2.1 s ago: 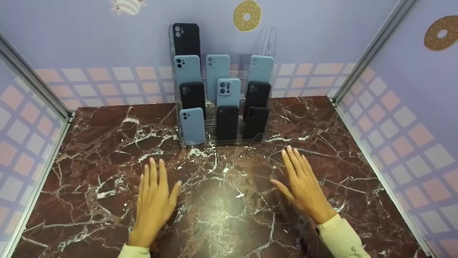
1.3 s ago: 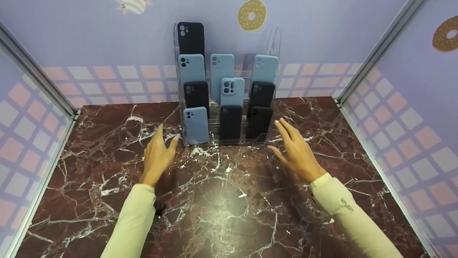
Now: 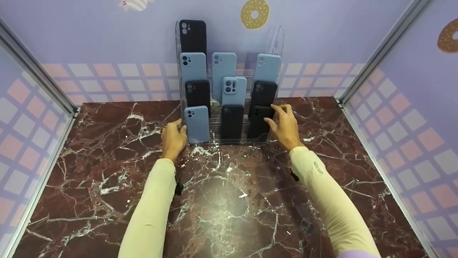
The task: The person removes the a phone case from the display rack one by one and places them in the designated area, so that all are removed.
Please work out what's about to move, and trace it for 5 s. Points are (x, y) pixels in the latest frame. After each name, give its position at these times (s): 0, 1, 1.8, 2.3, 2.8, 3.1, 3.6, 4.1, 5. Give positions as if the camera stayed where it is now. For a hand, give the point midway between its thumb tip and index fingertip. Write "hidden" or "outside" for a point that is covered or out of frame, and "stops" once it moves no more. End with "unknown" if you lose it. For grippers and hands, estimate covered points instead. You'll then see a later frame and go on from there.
black phone case: (260, 122) (259, 124) (258, 115) (245, 138) (229, 171) (224, 179) (221, 183) stops
right hand: (266, 109) (265, 109) (267, 100) (252, 121) (234, 148) (229, 154) (225, 157) stops

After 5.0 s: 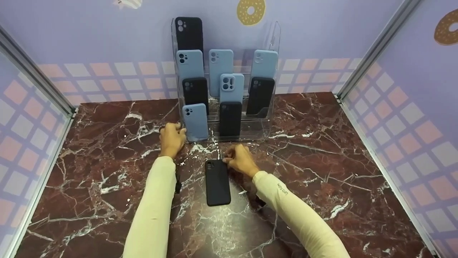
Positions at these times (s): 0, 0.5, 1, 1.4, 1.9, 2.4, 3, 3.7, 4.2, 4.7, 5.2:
black phone case: (230, 119) (230, 119) (230, 119) (230, 120) (231, 121) (232, 116) (237, 127) (242, 161) (242, 173) (241, 178) (240, 178)
right hand: (222, 154) (231, 125) (236, 105) (235, 104) (236, 106) (240, 102) (244, 111) (247, 138) (245, 148) (242, 154) (241, 154)

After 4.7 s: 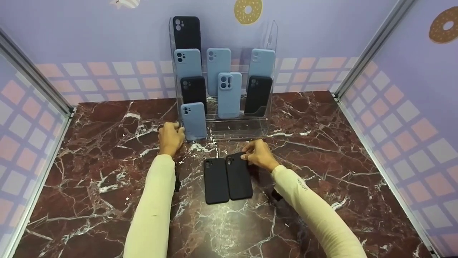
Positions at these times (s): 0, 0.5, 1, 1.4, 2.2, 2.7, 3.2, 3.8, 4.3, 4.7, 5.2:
blue phone case: (193, 120) (193, 120) (193, 120) (193, 120) (193, 120) (193, 120) (194, 122) (195, 125) (200, 120) (211, 117) (237, 128)
right hand: (240, 153) (240, 153) (240, 152) (237, 149) (211, 125) (199, 112) (198, 108) (200, 111) (208, 108) (221, 104) (245, 112)

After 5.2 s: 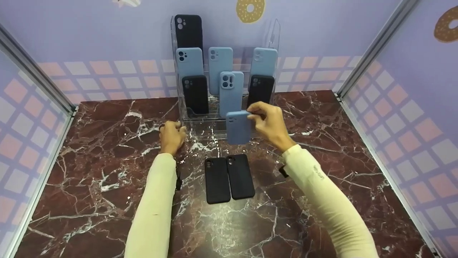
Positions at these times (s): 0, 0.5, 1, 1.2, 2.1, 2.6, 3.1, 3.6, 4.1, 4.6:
blue phone case: (238, 128) (256, 144) (265, 155) (267, 160) (263, 171) (259, 171) stops
right hand: (246, 111) (262, 122) (269, 133) (269, 137) (263, 148) (260, 149) (258, 149) (261, 143) (269, 113) (271, 83)

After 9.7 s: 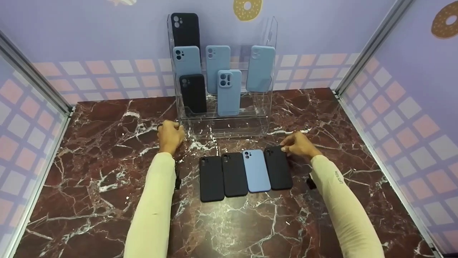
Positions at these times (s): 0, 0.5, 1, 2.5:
right hand: (279, 145) (278, 145) (278, 138) (236, 79)

